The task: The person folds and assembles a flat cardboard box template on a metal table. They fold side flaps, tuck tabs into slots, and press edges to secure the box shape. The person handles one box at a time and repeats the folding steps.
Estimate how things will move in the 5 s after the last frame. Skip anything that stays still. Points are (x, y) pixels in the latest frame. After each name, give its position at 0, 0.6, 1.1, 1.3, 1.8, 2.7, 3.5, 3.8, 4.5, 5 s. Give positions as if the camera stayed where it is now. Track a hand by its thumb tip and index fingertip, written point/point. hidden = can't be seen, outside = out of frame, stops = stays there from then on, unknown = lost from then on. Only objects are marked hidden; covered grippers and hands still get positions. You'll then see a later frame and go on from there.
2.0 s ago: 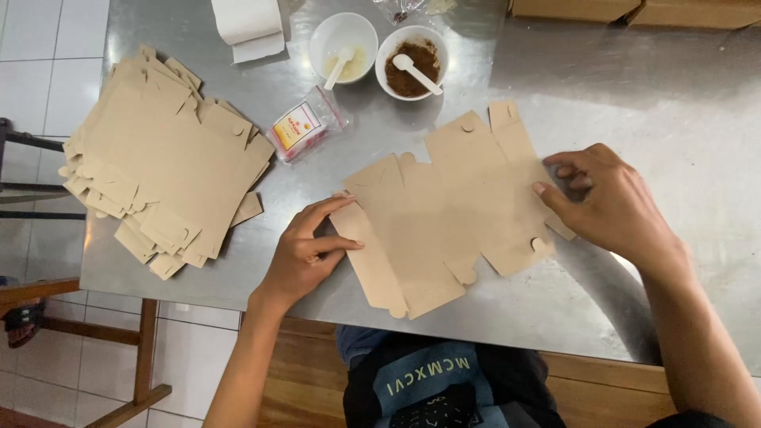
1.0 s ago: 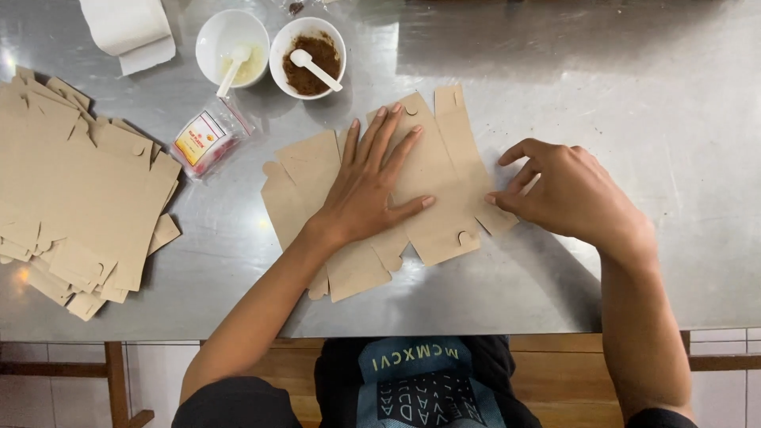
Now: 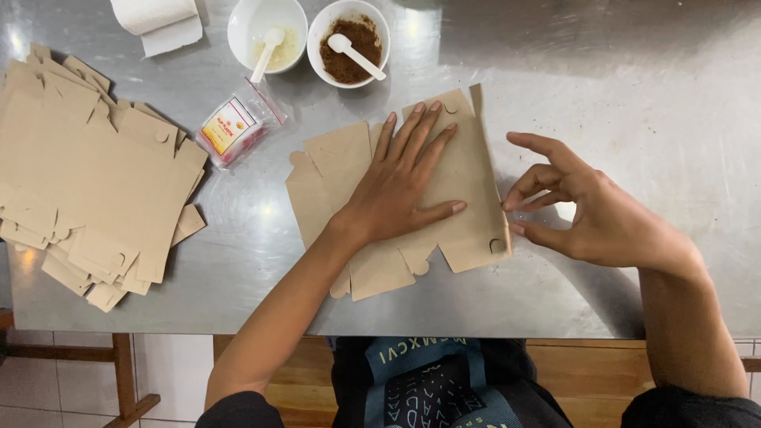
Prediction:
flat cardboard box template: (398, 194) (395, 198) (381, 202) (380, 206) (384, 217) stops
left hand: (466, 204)/(455, 124) (455, 188)/(449, 129) (450, 219)/(468, 164) (448, 236)/(469, 176) (450, 257)/(472, 189) (455, 257)/(468, 187) (472, 245)/(470, 162) stops
right hand: (514, 232)/(506, 137) (470, 233)/(467, 233) (449, 263)/(448, 265) (481, 200)/(479, 193) (482, 179)/(497, 173) (478, 254)/(506, 201) (471, 232)/(505, 194) (476, 197)/(511, 191) (478, 204)/(504, 192) (474, 262)/(474, 150)

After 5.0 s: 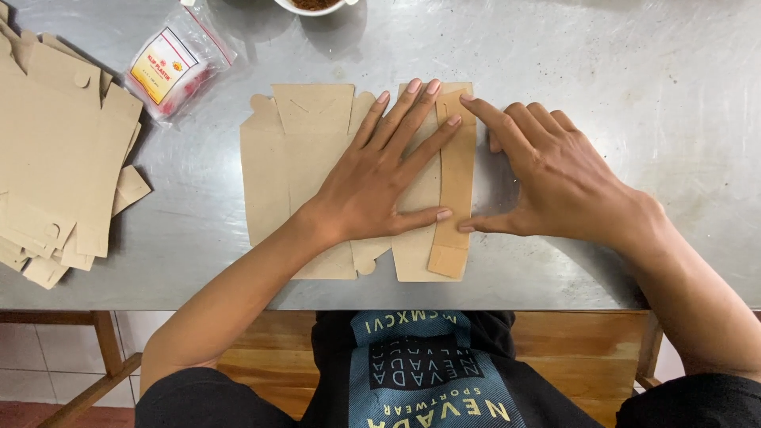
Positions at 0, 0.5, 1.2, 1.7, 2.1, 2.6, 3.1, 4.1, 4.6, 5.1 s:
left hand: (455, 212)/(461, 119) (458, 213)/(461, 117) (458, 211)/(460, 116) (458, 212)/(461, 117) (457, 212)/(461, 117) (458, 213)/(460, 116) (456, 211)/(459, 118) (457, 213)/(465, 142) unknown
right hand: (461, 232)/(467, 100) (456, 223)/(469, 94) (472, 137)/(481, 88) (471, 170)/(477, 95) (462, 215)/(467, 103) (459, 238)/(459, 112) (465, 161)/(470, 101) (461, 211)/(467, 103) (461, 228)/(459, 108) (472, 136)/(471, 88)

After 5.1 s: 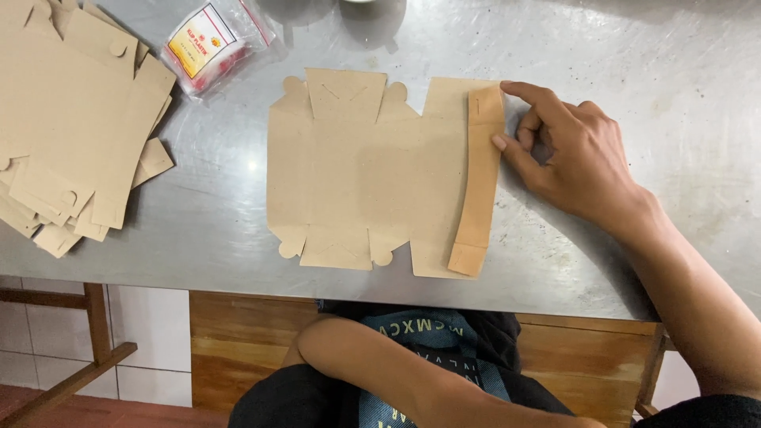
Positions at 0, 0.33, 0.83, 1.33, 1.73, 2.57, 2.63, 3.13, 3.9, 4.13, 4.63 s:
flat cardboard box template: (383, 174) (387, 176) (383, 171) (386, 170) (385, 174) (382, 172) (382, 172) (384, 173) (385, 176) (386, 182) (420, 173)
right hand: (502, 140)/(506, 93) (507, 144)/(512, 91) (481, 229)/(494, 101) (483, 242)/(490, 108) (489, 193)/(504, 90) (493, 160)/(506, 84) (490, 171)/(503, 84) (477, 243)/(492, 101) (493, 151)/(512, 94) (461, 205)/(508, 95) (540, 166)/(575, 58)

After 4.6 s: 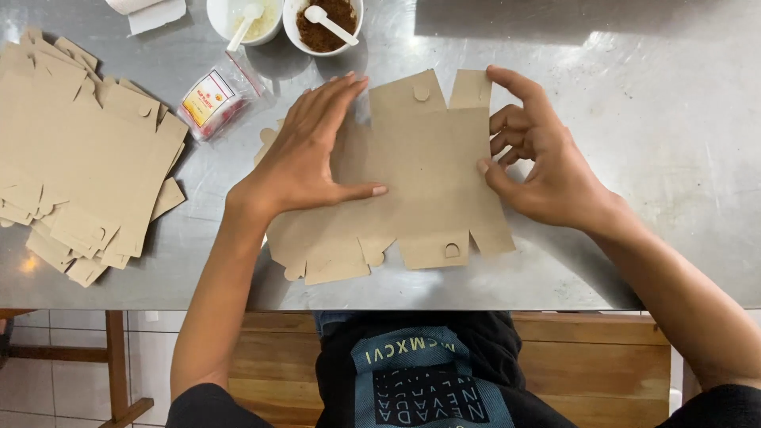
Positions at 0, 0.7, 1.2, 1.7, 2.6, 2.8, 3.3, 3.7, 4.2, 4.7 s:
flat cardboard box template: (383, 181) (363, 191) (358, 200) (345, 199) stops
left hand: (386, 195)/(367, 83) (286, 196)/(296, 197) (392, 254)/(384, 180) (423, 259)/(418, 130) (438, 260)/(424, 128) stops
right hand: (483, 165)/(490, 75) (505, 171)/(481, 194) (469, 198)/(458, 217) (445, 198)/(409, 193) (433, 145)/(452, 141) (433, 147)/(454, 146) (437, 182)/(457, 166) (437, 206)/(460, 191) (439, 238)/(463, 208) (436, 221)/(462, 201)

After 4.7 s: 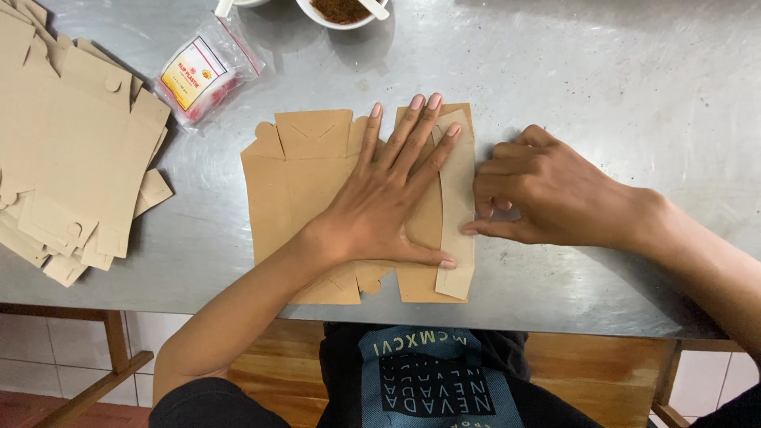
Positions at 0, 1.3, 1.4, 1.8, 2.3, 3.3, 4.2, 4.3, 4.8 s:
right hand: (464, 235)/(495, 213) (469, 171)/(509, 167) (470, 179)/(509, 175) (466, 222)/(501, 209) (463, 257)/(494, 245) (467, 180)/(501, 178) (468, 202)/(501, 194) (465, 213)/(498, 203) (464, 252)/(495, 241)

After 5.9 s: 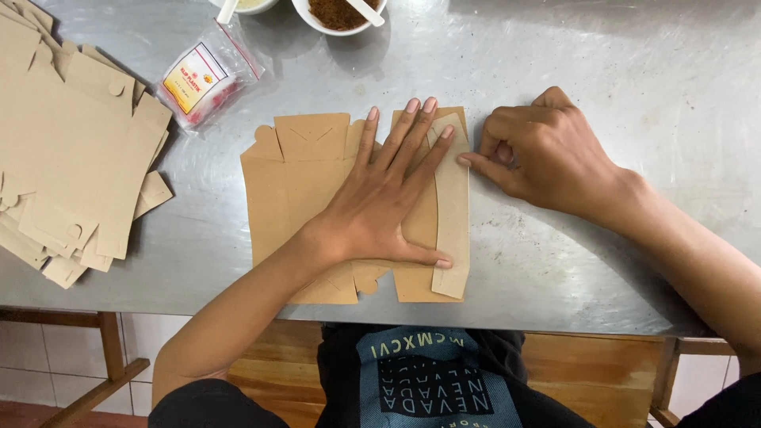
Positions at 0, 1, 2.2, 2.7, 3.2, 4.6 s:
flat cardboard box template: (357, 206) (358, 205) (377, 195) (332, 195) (366, 187) (361, 184)
left hand: (456, 273)/(452, 129) (456, 272)/(453, 130) (373, 205)/(335, 118) (327, 219)/(331, 238) (386, 286)/(416, 178) (484, 214)/(456, 198)
right hand: (464, 161)/(496, 156) (460, 230)/(493, 217) (512, 198)/(528, 196) (516, 175)/(490, 205) (521, 199)/(481, 175) (501, 166)/(500, 161)

